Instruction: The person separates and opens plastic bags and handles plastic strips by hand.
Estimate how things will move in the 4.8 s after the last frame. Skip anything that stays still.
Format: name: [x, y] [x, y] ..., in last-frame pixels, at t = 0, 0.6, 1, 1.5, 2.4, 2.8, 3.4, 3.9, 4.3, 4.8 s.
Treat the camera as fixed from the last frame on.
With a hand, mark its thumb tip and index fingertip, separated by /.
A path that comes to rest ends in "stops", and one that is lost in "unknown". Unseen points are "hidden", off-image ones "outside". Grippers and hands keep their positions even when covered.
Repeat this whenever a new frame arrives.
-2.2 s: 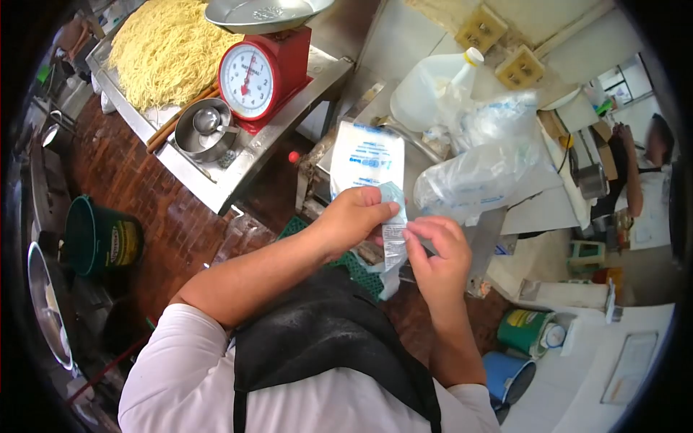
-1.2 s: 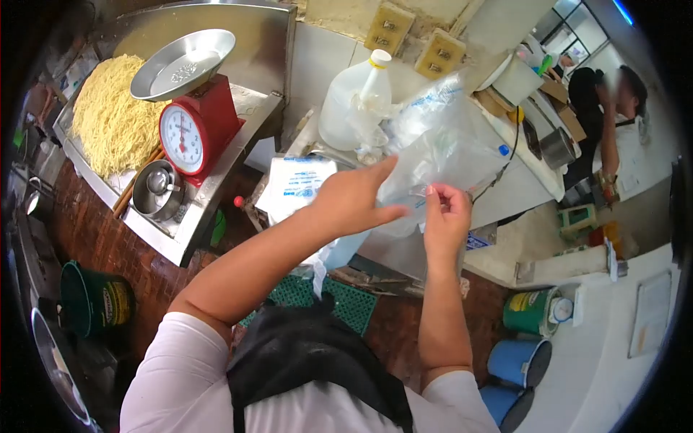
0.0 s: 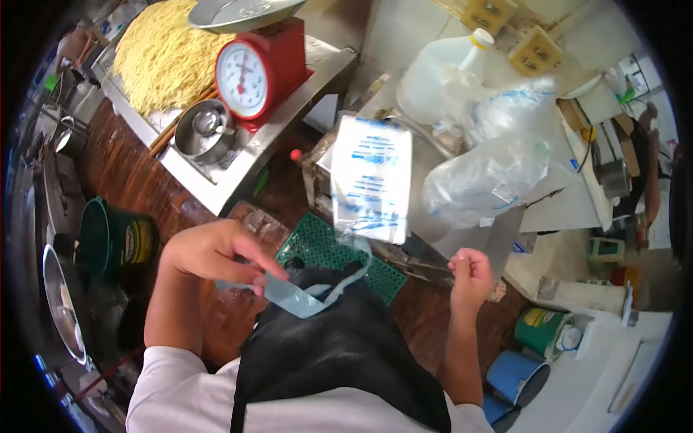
strip of labels on blue backing: [298, 300] [308, 290] [314, 284] [320, 278] [344, 302] [375, 308] [394, 332] [375, 331] [378, 324] [401, 381]
clear plastic bag: hidden [374, 206] [384, 212] [474, 265] [429, 311] [442, 325] [471, 289] [418, 292] [394, 298] [401, 379]
left hand: [261, 285]/[280, 276] [358, 277]/[356, 258] [384, 248]/[374, 225] [352, 282]/[376, 239] [410, 279]/[405, 265] [398, 290]/[428, 261] [407, 271]/[416, 289] [376, 217]/[378, 281] [371, 262]/[377, 272] [371, 320]/[379, 313]
right hand: [460, 255]/[460, 254] [387, 224]/[391, 216] [409, 226]/[410, 223] [526, 217]/[517, 206] [502, 241]/[478, 226] [477, 248]/[459, 240] [442, 256]/[449, 236] [393, 271]/[396, 250] [414, 264]/[419, 249] [368, 309]/[386, 263]

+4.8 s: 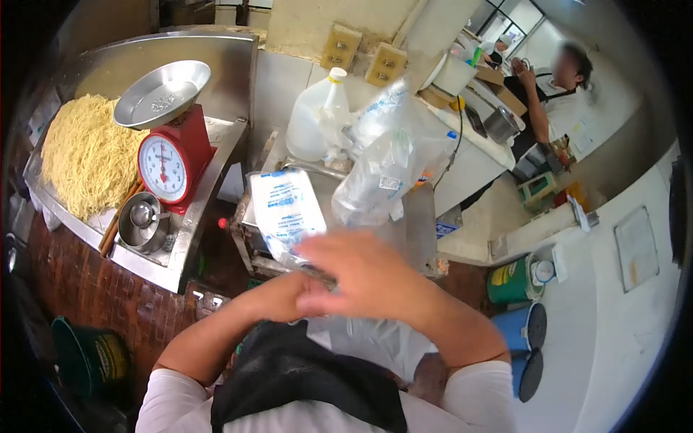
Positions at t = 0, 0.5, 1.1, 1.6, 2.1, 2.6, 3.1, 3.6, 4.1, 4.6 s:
strip of labels on blue backing: [380, 350] [427, 382] hidden hidden hidden [303, 310] [281, 316] [317, 309] [366, 295] [372, 234]
clear plastic bag: [374, 341] [366, 337] [360, 331] [347, 332] [344, 327] [353, 339] [344, 340] [380, 316] [436, 262] [394, 158]
left hand: [329, 313]/[333, 307] [324, 316]/[315, 312] [319, 303]/[318, 299] [317, 310]/[317, 301] [321, 311]/[319, 309] [309, 282]/[316, 289] [300, 264]/[307, 269] [334, 327]/[350, 311] [341, 179]/[358, 186] [346, 184]/[348, 191]
right hand: [311, 286]/[307, 248] [334, 303]/[337, 292] [336, 294]/[335, 283] [329, 293]/[339, 288] [325, 294]/[331, 289] [319, 298]/[313, 279] [318, 317]/[322, 307] [387, 235]/[378, 239] [468, 223]/[459, 219] [399, 173]/[402, 169]

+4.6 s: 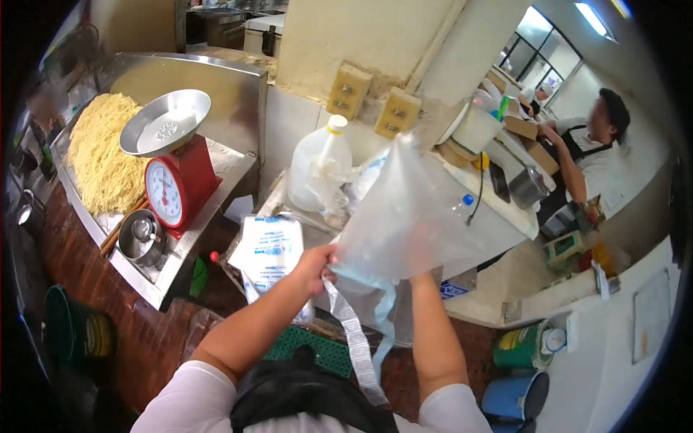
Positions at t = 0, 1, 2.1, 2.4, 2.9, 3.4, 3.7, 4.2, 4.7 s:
strip of labels on blue backing: [352, 303] [321, 314] [255, 329] [274, 332] [274, 345] [282, 346] [289, 345] [312, 332] [343, 316]
stack of opened clear plastic bags: [351, 253] [372, 240] hidden hidden hidden hidden hidden hidden hidden
clear plastic bag: [395, 222] [373, 233] [314, 269] stops
small white label sticker: hidden hidden hidden hidden hidden hidden [271, 337] [277, 338] [356, 237]
left hand: [334, 246]/[334, 254] [350, 270]/[340, 248] [254, 285]/[266, 255] [244, 281]/[251, 258] [263, 308]/[272, 317] [284, 312]/[291, 321] [295, 315]/[300, 323] [304, 293]/[313, 296] [339, 260]/[331, 229]
right hand: [403, 235]/[409, 231] [354, 262]/[400, 227] [283, 346]/[298, 326] [270, 334]/[272, 330] [280, 345]/[288, 336] [292, 341]/[293, 328] [300, 341]/[302, 334] [299, 341]/[305, 339] [377, 240]/[386, 238]

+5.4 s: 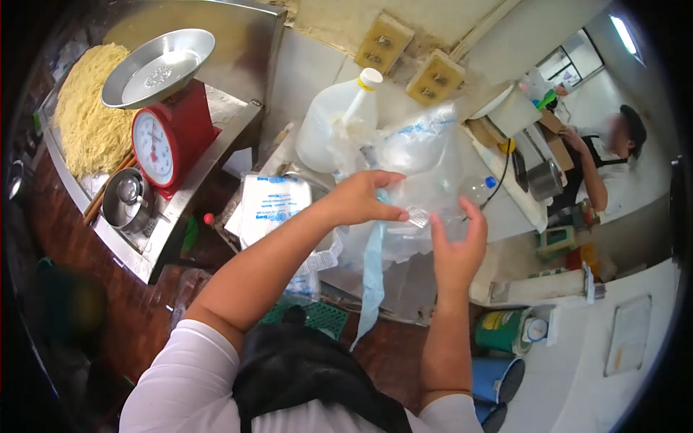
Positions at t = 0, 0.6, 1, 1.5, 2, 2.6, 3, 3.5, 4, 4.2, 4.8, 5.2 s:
strip of labels on blue backing: [372, 265] [202, 325] [208, 342] [282, 347] [277, 334] [279, 359] [229, 347] [175, 327] [245, 370] [246, 362] [259, 359] [282, 354]
clear plastic bag: hidden hidden [281, 285] [278, 270] [324, 307] [334, 354] [343, 388] [342, 425] [331, 427] [324, 423] [322, 427] [332, 413]
small white label sticker: [417, 216] [395, 229] stops
left hand: [402, 220]/[401, 183] [155, 246]/[216, 242] [133, 302]/[139, 287] [282, 334]/[283, 299] [277, 308]/[286, 281] [307, 340]/[305, 333] [304, 352]/[306, 343] [305, 368]/[306, 355] [303, 359]/[313, 359] [305, 346]/[316, 345] [304, 326]/[305, 332] [297, 308]/[300, 316]
right hand: [435, 219]/[464, 202] [419, 275]/[435, 262] [297, 308]/[300, 299] [292, 275]/[299, 275] [383, 290]/[369, 284] [400, 301]/[355, 285] [411, 317]/[376, 310] [318, 375]/[327, 364] [313, 364]/[318, 357] [311, 357]/[310, 348] [316, 356]/[322, 351] [331, 342]/[337, 333]

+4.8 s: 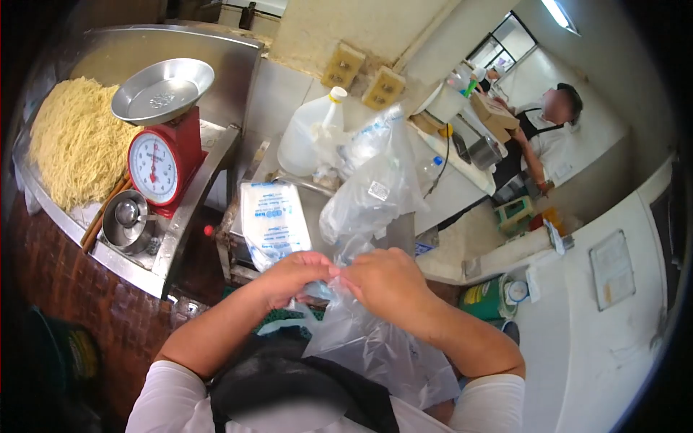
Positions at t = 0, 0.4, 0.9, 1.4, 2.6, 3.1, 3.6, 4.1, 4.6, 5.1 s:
strip of labels on blue backing: [301, 312] [319, 301] [325, 279] [322, 280] hidden [360, 264] [355, 275] [314, 269] [298, 261] [292, 285]
clear plastic bag: [374, 346] [378, 328] [382, 323] [377, 302] [425, 269] [365, 183] [375, 192] [371, 196] stops
left hand: [333, 268]/[333, 276] [325, 255]/[327, 263] [335, 249]/[337, 254] [330, 249]/[328, 254] [376, 211]/[379, 219] [333, 201]/[337, 206] [320, 209]/[323, 217] [291, 260]/[330, 224] [300, 266]/[308, 272] [293, 257]/[307, 262]
right hand: [350, 285]/[353, 281] [362, 261]/[362, 258] [357, 294]/[371, 267] [370, 308]/[376, 287] [477, 195]/[469, 198] [380, 209]/[378, 200] [402, 220]/[398, 219] [338, 283]/[327, 282] [346, 249]/[350, 232] [305, 291]/[306, 276]

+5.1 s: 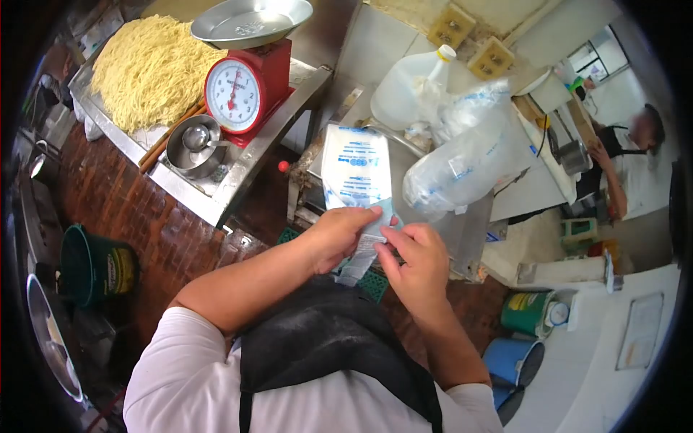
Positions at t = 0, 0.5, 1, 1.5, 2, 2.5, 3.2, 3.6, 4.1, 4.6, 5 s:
strip of labels on blue backing: [368, 240] [379, 246] [388, 252] [391, 241] [427, 199] [427, 199] [443, 191] [439, 168] [434, 155] [249, 227] [259, 223]
clear plastic bag: [460, 171] [460, 171] [460, 171] [460, 171] [460, 171] [466, 161] [474, 163] [464, 171] [468, 170] [459, 172] [459, 172]
small white label sticker: hidden hidden [393, 243] [423, 250] [479, 168] [484, 161] [480, 176] [478, 185] [483, 176] stops
left hand: [377, 210]/[389, 219] [387, 214]/[400, 222] [401, 221]/[410, 225] [383, 185]/[392, 181] [422, 141]/[432, 133] [472, 165]/[459, 142] [484, 166]/[475, 140] [458, 189]/[459, 153] [454, 177]/[453, 133] [134, 144]/[169, 110] [188, 163]/[204, 142]
right hand: [381, 250]/[388, 233] [392, 249]/[396, 238] [404, 249]/[408, 246] [435, 253]/[443, 250] [486, 173]/[489, 172] [490, 169]/[496, 163] [483, 166]/[517, 144] [463, 181]/[497, 160] [473, 182]/[511, 166] [440, 204]/[442, 200] [369, 217]/[376, 218]

